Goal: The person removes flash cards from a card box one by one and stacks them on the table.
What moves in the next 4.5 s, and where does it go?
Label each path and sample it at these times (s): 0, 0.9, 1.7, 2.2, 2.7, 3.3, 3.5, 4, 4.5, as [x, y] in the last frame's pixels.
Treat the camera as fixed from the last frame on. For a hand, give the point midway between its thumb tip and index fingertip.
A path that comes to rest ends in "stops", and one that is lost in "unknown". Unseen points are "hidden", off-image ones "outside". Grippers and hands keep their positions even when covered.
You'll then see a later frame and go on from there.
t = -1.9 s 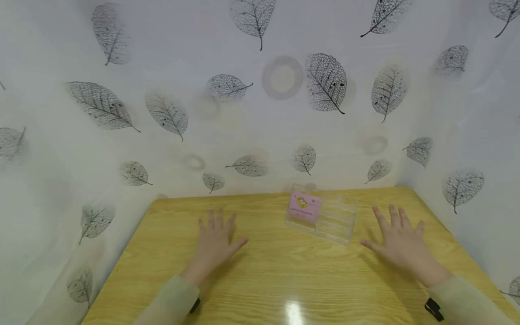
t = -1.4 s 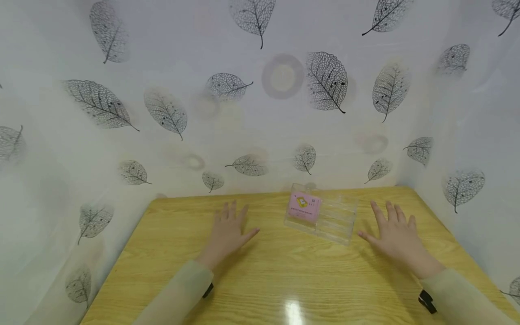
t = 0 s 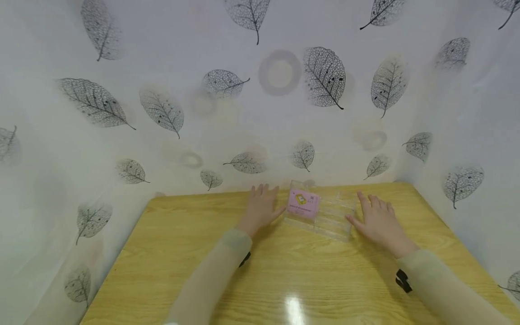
clear plastic card box: [320, 214] [322, 213] [319, 213] [316, 213] [312, 215] [306, 216] [304, 217] [298, 219] [290, 222]
pink flash card with yellow picture: [303, 203] [304, 204] [302, 204] [299, 206] [295, 209] [289, 212] [287, 213] [281, 215] [273, 219]
left hand: [283, 196] [292, 193] [289, 195] [285, 196] [281, 197] [274, 202] [271, 203] [265, 205] [257, 209]
right hand: [352, 204] [352, 202] [348, 202] [344, 201] [339, 202] [333, 203] [330, 204] [325, 205] [317, 206]

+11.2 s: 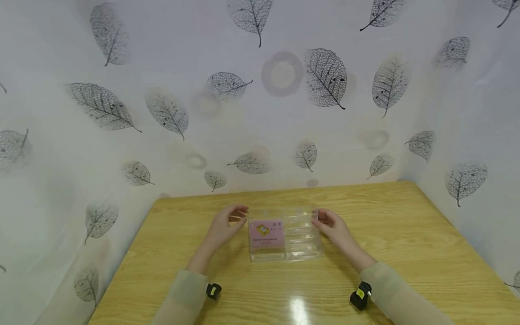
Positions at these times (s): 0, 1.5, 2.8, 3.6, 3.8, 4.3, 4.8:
pink flash card with yellow picture: [266, 234] [266, 234] [267, 234] [263, 229] [262, 227] [259, 223] [255, 221]
left hand: [247, 215] [255, 222] [254, 223] [251, 218] [250, 216] [248, 212] [244, 209]

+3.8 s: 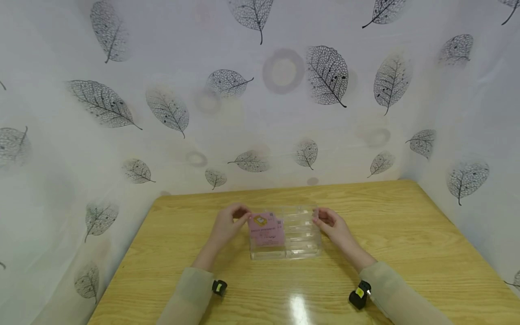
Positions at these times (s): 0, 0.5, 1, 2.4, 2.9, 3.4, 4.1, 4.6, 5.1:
pink flash card with yellow picture: [262, 226] [259, 222] [255, 219] [235, 222] [230, 230] [229, 237] [229, 240] [231, 240] [232, 244]
left hand: [250, 214] [248, 210] [244, 208] [222, 209] [218, 218] [218, 225] stops

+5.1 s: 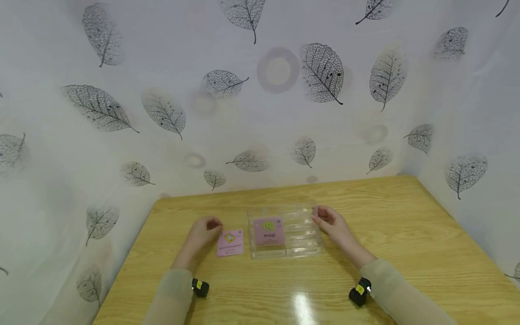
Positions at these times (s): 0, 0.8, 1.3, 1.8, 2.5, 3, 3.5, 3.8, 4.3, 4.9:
left hand: [220, 228] [219, 223] [218, 221] [222, 220] [232, 221] [239, 222] [244, 222] [248, 222] [252, 223] [253, 222]

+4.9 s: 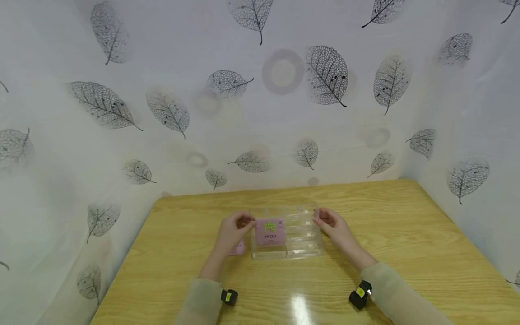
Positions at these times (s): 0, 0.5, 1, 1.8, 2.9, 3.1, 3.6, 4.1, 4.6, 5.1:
pink 'map' flash card: [271, 232] [271, 232] [269, 232] [267, 230] [264, 225] [262, 225] [257, 222] [250, 223] [239, 227] [231, 230]
left hand: [255, 223] [255, 223] [255, 223] [254, 220] [249, 217] [248, 216] [243, 213] [235, 213] [224, 217] [217, 220]

